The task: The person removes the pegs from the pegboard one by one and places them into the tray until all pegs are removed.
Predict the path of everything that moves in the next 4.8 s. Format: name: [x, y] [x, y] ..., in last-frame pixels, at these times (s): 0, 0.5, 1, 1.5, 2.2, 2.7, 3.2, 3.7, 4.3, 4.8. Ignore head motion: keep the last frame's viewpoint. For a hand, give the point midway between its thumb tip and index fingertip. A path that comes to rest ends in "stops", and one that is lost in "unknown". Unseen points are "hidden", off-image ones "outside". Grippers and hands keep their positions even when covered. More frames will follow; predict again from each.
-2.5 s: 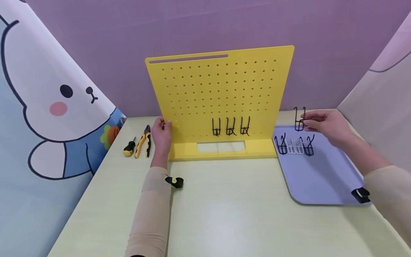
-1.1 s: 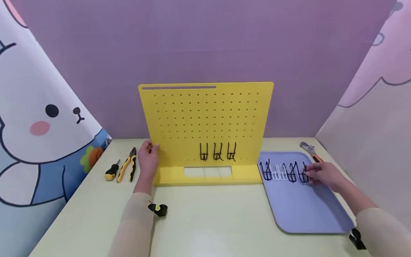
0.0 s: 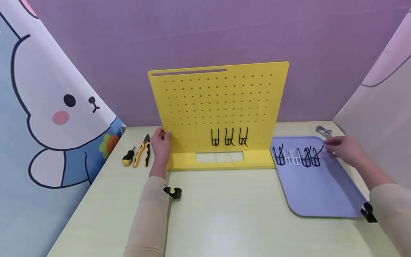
black wire peg hook: [243, 138] [243, 138] [243, 138] [243, 138] [243, 140] [244, 139] [251, 141] [270, 152] [285, 165] [286, 173]
right hand: [325, 145] [304, 121] [266, 126] [248, 136] [246, 138] [246, 138] [254, 139] [273, 149] [287, 162] [288, 171]

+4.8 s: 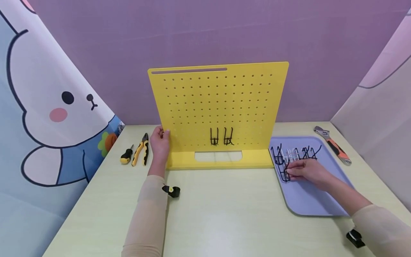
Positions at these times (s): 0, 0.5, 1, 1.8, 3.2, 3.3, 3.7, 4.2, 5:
black wire peg hook: [228, 138] [228, 138] [228, 138] [228, 138] [228, 139] [227, 139] [229, 140] [231, 139] [270, 138]
right hand: [286, 171] [285, 172] [291, 159] [252, 137] [231, 139] [232, 139] [231, 138] [234, 137] [273, 136]

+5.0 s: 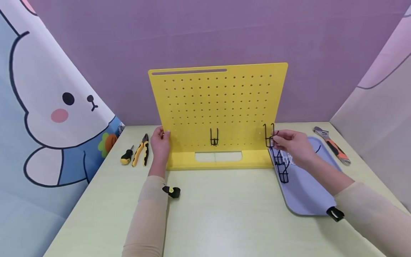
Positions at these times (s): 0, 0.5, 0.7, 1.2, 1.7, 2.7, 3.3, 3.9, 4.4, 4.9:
black wire peg hook: [269, 138] [289, 145] [294, 151] [299, 169] [294, 176] stops
right hand: [272, 136] [291, 144] [296, 150] [302, 167] [296, 174] [298, 135] [238, 136] [219, 140] [216, 140] [214, 140]

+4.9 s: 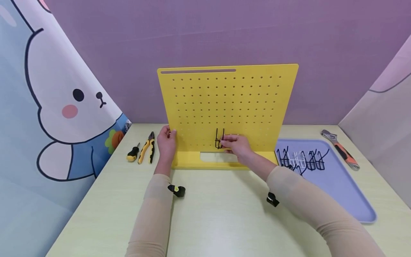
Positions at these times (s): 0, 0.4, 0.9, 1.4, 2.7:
black wire peg hook: [219, 140] [219, 140] [227, 137] [267, 137] [313, 176]
right hand: [220, 140] [220, 140] [229, 137] [270, 136] [314, 177]

